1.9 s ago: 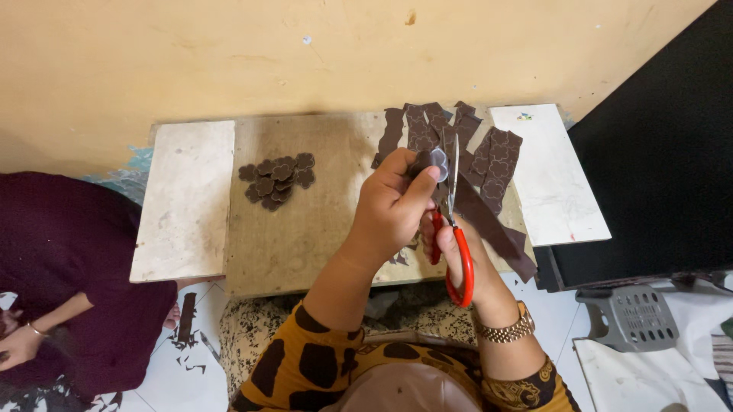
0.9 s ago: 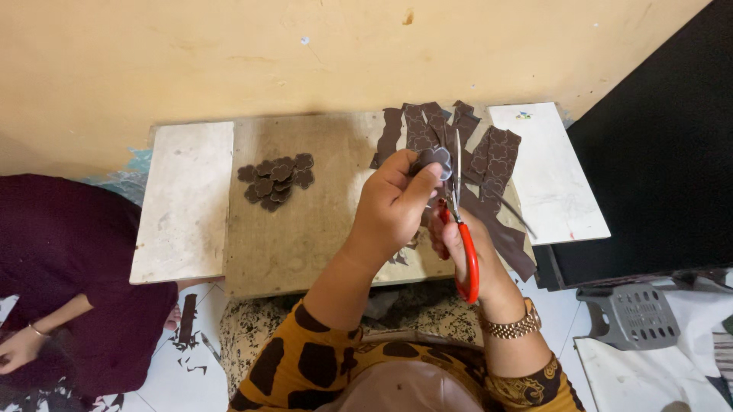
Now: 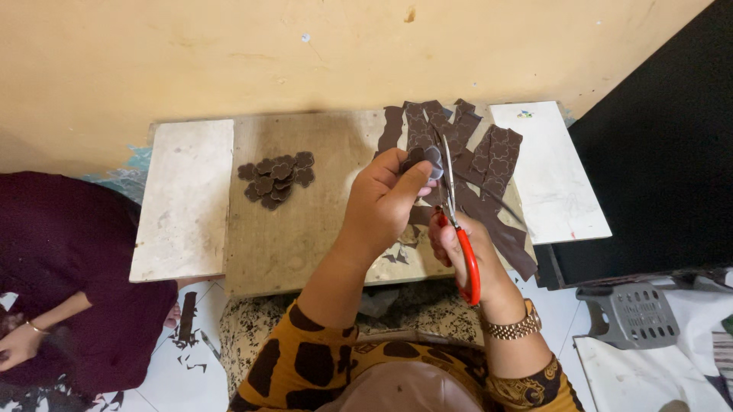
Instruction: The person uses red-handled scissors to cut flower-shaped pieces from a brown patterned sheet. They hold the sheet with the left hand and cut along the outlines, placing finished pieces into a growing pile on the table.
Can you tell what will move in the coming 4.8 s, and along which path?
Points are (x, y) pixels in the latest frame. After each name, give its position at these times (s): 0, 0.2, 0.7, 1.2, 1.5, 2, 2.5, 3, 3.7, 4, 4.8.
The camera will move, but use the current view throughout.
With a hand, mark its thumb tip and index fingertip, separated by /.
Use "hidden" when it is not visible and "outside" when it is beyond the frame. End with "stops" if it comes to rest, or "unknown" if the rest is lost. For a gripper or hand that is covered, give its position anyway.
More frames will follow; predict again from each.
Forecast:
brown flower-shaped cutout: (426, 164) (428, 165) (422, 168) (419, 167) (422, 169) (418, 170) (426, 172) (429, 178) (431, 177) (421, 177) (418, 186)
left hand: (423, 169)/(430, 171) (425, 171)/(432, 175) (422, 173)/(428, 175) (421, 169)/(423, 177) (423, 171)/(426, 176) (426, 170)/(425, 178) (432, 171)/(431, 185) (429, 179)/(431, 188) (430, 173)/(435, 180) (422, 177)/(424, 178) (420, 189)/(424, 184)
right hand: (448, 228)/(432, 238) (449, 233)/(428, 233) (446, 235)/(435, 244) (446, 234)/(445, 251) (445, 237)/(432, 246) (443, 232)/(436, 247) (451, 235)/(433, 250) (453, 236)/(435, 252) (447, 226)/(436, 243) (447, 231)/(442, 252) (455, 235)/(444, 259)

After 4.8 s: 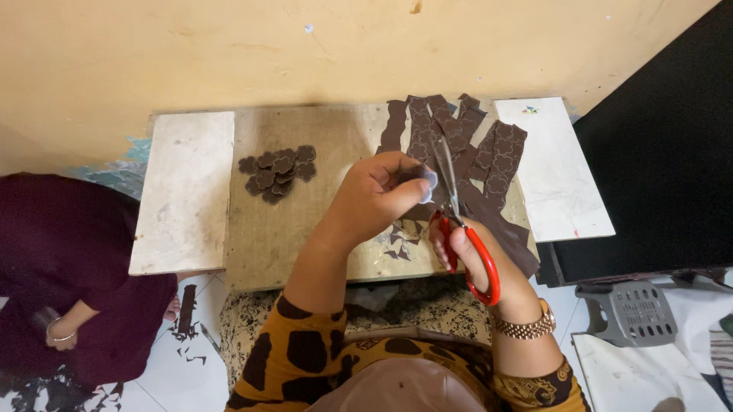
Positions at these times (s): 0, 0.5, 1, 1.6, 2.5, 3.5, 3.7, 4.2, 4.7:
red-handled scissors: (455, 215) (482, 210) (496, 199) (533, 153) (562, 157) (451, 205) stops
brown flower-shaped cutout: (421, 182) (423, 190) (309, 143) hidden hidden hidden hidden hidden hidden
brown strip with flower outlines: (506, 159) (506, 159) (502, 159) (474, 171) (471, 189) (418, 169) (416, 173) stops
left hand: (423, 185)/(428, 180) (430, 197)/(420, 202) (315, 136)/(316, 135) (458, 175)/(458, 151) (487, 181)/(486, 181) (423, 141)/(426, 149) (426, 150)/(423, 160) (421, 151)/(419, 157) (420, 158)/(419, 161)
right hand: (459, 232)/(446, 256) (443, 215)/(470, 187) (462, 202)/(479, 206) (484, 156)/(502, 164) (507, 160)/(524, 161) (438, 219)/(427, 220) (440, 212)/(423, 220) (436, 208)/(422, 228) (440, 213)/(431, 233)

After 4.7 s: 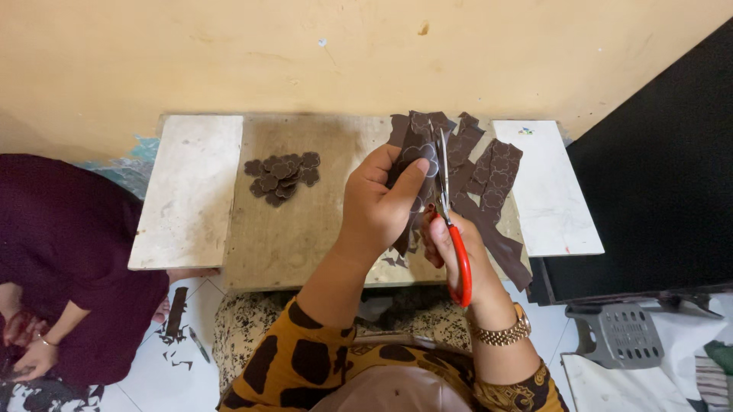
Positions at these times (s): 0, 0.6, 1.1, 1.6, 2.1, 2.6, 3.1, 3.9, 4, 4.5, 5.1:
brown strip with flower outlines: (415, 177) (412, 183) (406, 191) (394, 197) (396, 199) (420, 206) (430, 205) (416, 196) (421, 194) (389, 183) (381, 185)
left hand: (422, 167)/(421, 170) (421, 173)/(415, 179) (417, 178)/(412, 184) (407, 183)/(409, 186) (411, 187)/(410, 192) (435, 180)/(440, 183) (441, 172)/(441, 182) (411, 176)/(429, 174) (419, 187)/(436, 171) (416, 173)/(433, 166) (413, 171)/(421, 178)
right hand: (439, 222)/(429, 241) (441, 226)/(423, 233) (437, 234)/(440, 247) (431, 237)/(440, 251) (432, 241)/(436, 251) (450, 228)/(433, 243) (449, 216)/(436, 238) (444, 218)/(440, 243) (446, 213)/(438, 239) (428, 218)/(423, 239) (426, 218)/(414, 241)

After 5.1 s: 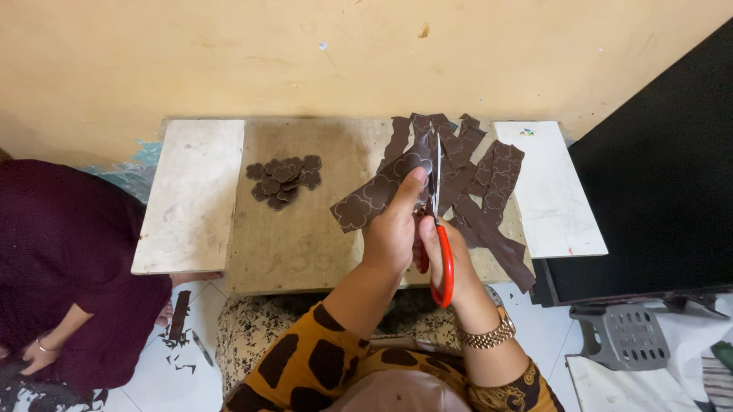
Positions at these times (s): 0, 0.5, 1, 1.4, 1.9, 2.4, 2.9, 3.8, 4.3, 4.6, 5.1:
brown strip with flower outlines: (383, 188) (380, 188) (374, 190) (376, 189) (371, 180) (371, 174) (372, 175) (372, 165) (370, 164) (371, 161) (370, 158)
left hand: (415, 174)/(423, 181) (411, 174)/(415, 179) (410, 175)/(417, 185) (412, 175)/(419, 176) (409, 171)/(413, 168) (409, 171)/(413, 171) (413, 176)/(418, 177) (414, 174)/(419, 176) (414, 176)/(419, 176) (411, 176)/(416, 175) (411, 181)/(413, 181)

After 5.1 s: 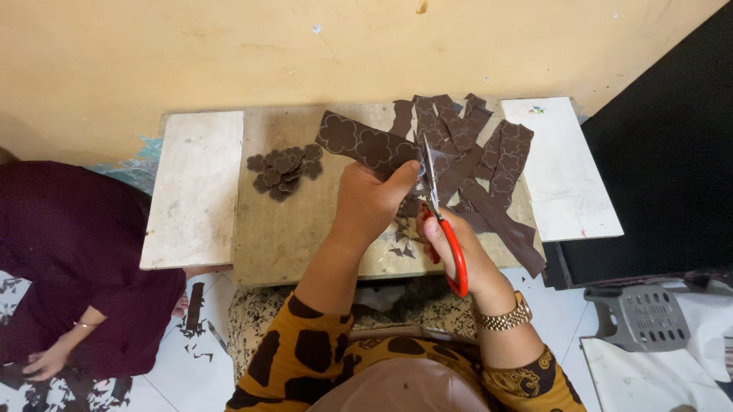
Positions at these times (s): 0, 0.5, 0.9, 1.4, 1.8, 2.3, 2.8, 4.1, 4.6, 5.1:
brown strip with flower outlines: (370, 145) (375, 139) (372, 138) (372, 136) (374, 133) (380, 135) (379, 135) (383, 148) (386, 149) (391, 158)
left hand: (413, 167)/(415, 167) (417, 164)/(421, 166) (415, 163)/(421, 164) (413, 165)/(419, 163) (408, 168)/(413, 166) (411, 174)/(414, 175) (411, 173)/(414, 176) (420, 172)/(423, 170) (419, 170)/(427, 171) (429, 169)/(434, 165)
right hand: (429, 221)/(430, 242) (433, 216)/(422, 235) (430, 217)/(425, 238) (432, 220)/(433, 245) (429, 223)/(438, 249) (432, 228)/(437, 248) (432, 225)/(435, 248) (445, 224)/(435, 248) (441, 224)/(429, 242) (446, 221)/(428, 237)

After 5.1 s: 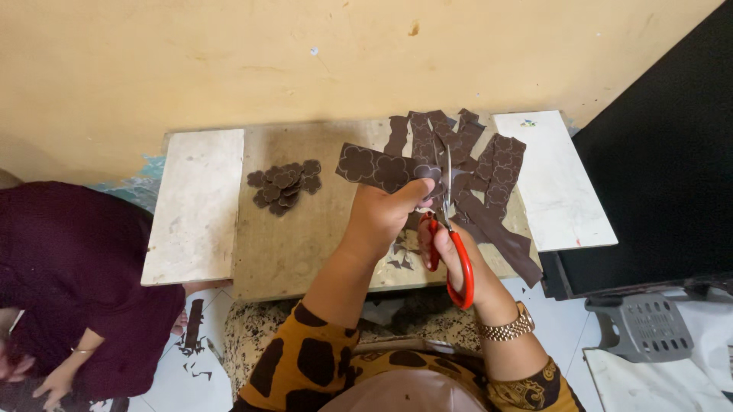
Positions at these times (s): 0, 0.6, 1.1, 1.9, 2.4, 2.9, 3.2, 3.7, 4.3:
brown strip with flower outlines: (387, 172) (391, 183) (382, 176) (373, 160) (374, 143) (391, 137) (391, 138) (405, 145) (404, 142)
left hand: (424, 182)/(429, 178) (431, 178)/(431, 176) (420, 178)/(420, 175) (409, 178)/(411, 170) (401, 170)/(401, 163) (412, 173)/(411, 167) (413, 174)/(411, 167) (424, 177)/(426, 174) (419, 180)/(422, 174)
right hand: (442, 232)/(425, 249) (434, 215)/(422, 237) (434, 223)/(427, 244) (428, 229)/(431, 254) (423, 229)/(428, 255) (426, 227)/(420, 249) (427, 227)/(423, 251) (429, 223)/(424, 249) (428, 229)/(418, 245)

